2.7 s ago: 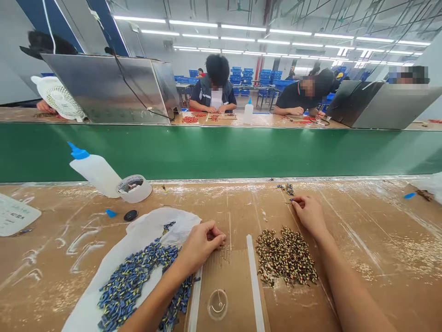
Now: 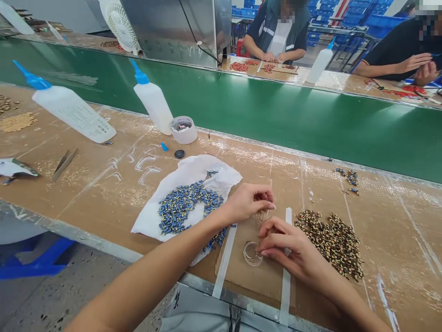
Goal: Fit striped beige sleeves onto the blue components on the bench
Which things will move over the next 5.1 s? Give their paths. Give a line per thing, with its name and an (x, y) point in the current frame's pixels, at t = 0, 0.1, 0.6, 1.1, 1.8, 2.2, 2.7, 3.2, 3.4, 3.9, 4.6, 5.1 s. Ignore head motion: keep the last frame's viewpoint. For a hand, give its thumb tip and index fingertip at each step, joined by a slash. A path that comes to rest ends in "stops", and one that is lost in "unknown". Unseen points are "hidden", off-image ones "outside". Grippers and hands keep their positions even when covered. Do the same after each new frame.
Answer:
striped beige sleeve: hidden hidden hidden hidden hidden hidden hidden hidden hidden hidden (313, 196) (302, 196)
thin wooden toothpick: hidden hidden (276, 230) (282, 206) (281, 206) (284, 206) hidden hidden hidden (253, 249) stops
left hand: (275, 208)/(273, 208) (275, 209)/(273, 208) (273, 214)/(273, 211) (275, 216)/(274, 212) (274, 216)/(272, 213) (274, 217)/(273, 213) (273, 212)/(271, 209) (275, 205)/(268, 204) (273, 206)/(267, 204) (273, 207)/(268, 206) (277, 209)/(274, 209) (281, 210)/(283, 211)
right hand: (263, 251)/(258, 256) (261, 252)/(256, 259) (285, 223)/(280, 223) (294, 204)/(292, 200) (288, 206)/(284, 203) (294, 206)/(292, 202) (256, 256)/(248, 255) (315, 204)/(304, 199) (312, 205)/(303, 205) (306, 204)/(297, 204) (318, 196)/(312, 197) (306, 199)/(300, 189)

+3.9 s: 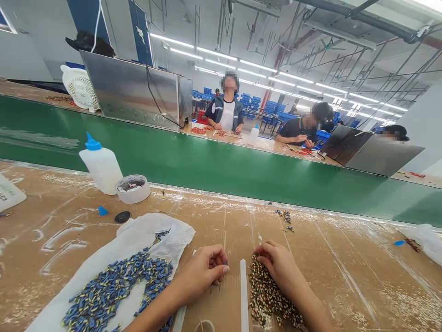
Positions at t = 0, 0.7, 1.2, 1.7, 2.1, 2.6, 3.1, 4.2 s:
striped beige sleeve: hidden (260, 247) (251, 250) (246, 253) (245, 258) (239, 261) (239, 265) (237, 260)
left hand: (230, 269)/(226, 269) (232, 270)/(230, 271) (235, 271)/(238, 271) (235, 268)/(236, 270) (232, 266)/(233, 269) (230, 260)/(232, 263) (230, 259)/(230, 263) (235, 267)/(237, 270)
right hand: (261, 256)/(255, 257) (262, 247)/(260, 248) (253, 253)/(250, 242) (249, 253)/(243, 246) (248, 253)/(244, 253) (240, 262)/(239, 266) (241, 261)/(239, 258) (239, 262)/(238, 263)

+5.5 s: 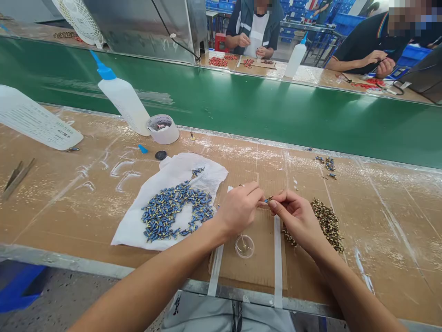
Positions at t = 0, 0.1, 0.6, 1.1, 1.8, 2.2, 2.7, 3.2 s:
left hand: (259, 198)/(261, 204) (260, 199)/(261, 205) (261, 205)/(259, 209) (265, 203)/(265, 201) (261, 201)/(260, 209) (255, 205)/(255, 212) stops
right hand: (271, 202)/(272, 207) (270, 203)/(272, 208) (268, 205)/(272, 211) (269, 198)/(271, 202) (269, 201)/(267, 202) (265, 204)/(267, 212) (265, 204)/(267, 212) (271, 200)/(264, 193)

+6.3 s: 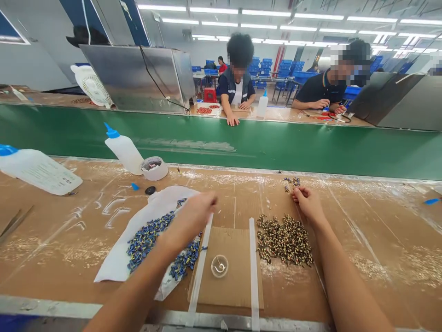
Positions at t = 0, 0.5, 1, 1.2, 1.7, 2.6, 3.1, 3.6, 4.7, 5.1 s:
thin wooden toothpick: (219, 266) (219, 266) hidden hidden hidden (246, 219) (246, 220) (246, 222) (230, 252) (223, 266)
left hand: (212, 208)/(213, 212) (234, 226)/(237, 226) (238, 231)/(236, 231) (235, 231)/(236, 230) (236, 228)/(238, 228) stops
right hand: (293, 186)/(292, 190) (252, 222)/(248, 223) (221, 266)/(221, 261) (218, 265)/(217, 264) (227, 260)/(224, 270) (250, 217)/(249, 215) (248, 219)/(247, 218) (246, 221)/(246, 220) (226, 264)/(216, 264) (264, 216)/(263, 212)

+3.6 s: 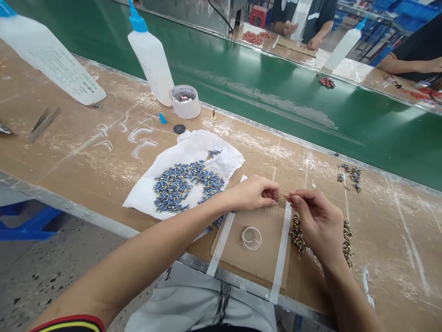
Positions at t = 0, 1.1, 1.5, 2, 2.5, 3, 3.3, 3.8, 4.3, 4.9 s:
thin wooden toothpick: (285, 197) (259, 223) (249, 233) (249, 233) (249, 233) (249, 233) (249, 233) (249, 233) (249, 233) hidden
small blue component: (276, 200) (277, 201) (276, 200) (278, 196) (280, 195) (283, 195) (284, 195) (281, 200) (281, 198) (277, 188)
striped beige sleeve: hidden hidden hidden hidden (288, 196) (288, 194) (288, 194) (285, 199) (285, 197) (281, 187)
left hand: (275, 205)/(276, 205) (274, 202)/(278, 203) (274, 203)/(277, 203) (279, 199)/(279, 200) (280, 198)/(281, 200) (281, 197)/(283, 199) (282, 196)/(281, 199) (275, 197)/(276, 203) (277, 199)/(279, 203) (274, 188)/(270, 198)
right hand: (294, 199)/(291, 198) (263, 239)/(251, 235) (306, 198)/(304, 193) (306, 194)/(306, 194) (291, 199)/(282, 194) (290, 197)/(289, 194) (289, 197)/(289, 198) (286, 203)/(290, 209) (287, 200)/(286, 204) (286, 189)/(280, 192)

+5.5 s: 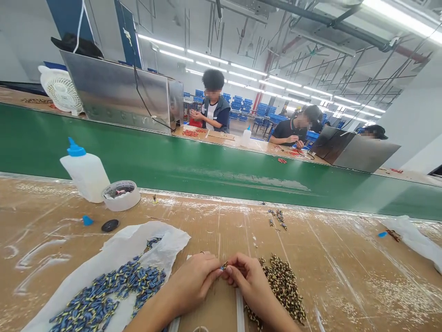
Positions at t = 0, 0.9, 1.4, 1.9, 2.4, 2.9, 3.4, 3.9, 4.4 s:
small blue component: (222, 267) (221, 272) (221, 270) (222, 268) (222, 266) (223, 264) (227, 270) (229, 271) (230, 275)
striped beige sleeve: (225, 265) (224, 269) (224, 268) (224, 266) (224, 264) (225, 262) (230, 267) (232, 268) (233, 272)
left hand: (220, 270)/(219, 283) (218, 273)/(219, 286) (215, 275)/(219, 282) (220, 270)/(221, 280) (222, 267)/(220, 279) (221, 267)/(217, 281) (221, 274)/(226, 283) (226, 274)/(227, 286) (225, 278)/(225, 291)
right hand: (226, 267)/(226, 276) (225, 270)/(227, 281) (226, 270)/(226, 280) (226, 267)/(226, 276) (226, 264)/(225, 271) (226, 264)/(226, 270) (230, 271)/(233, 281) (232, 271)/(232, 279) (233, 274)/(234, 285)

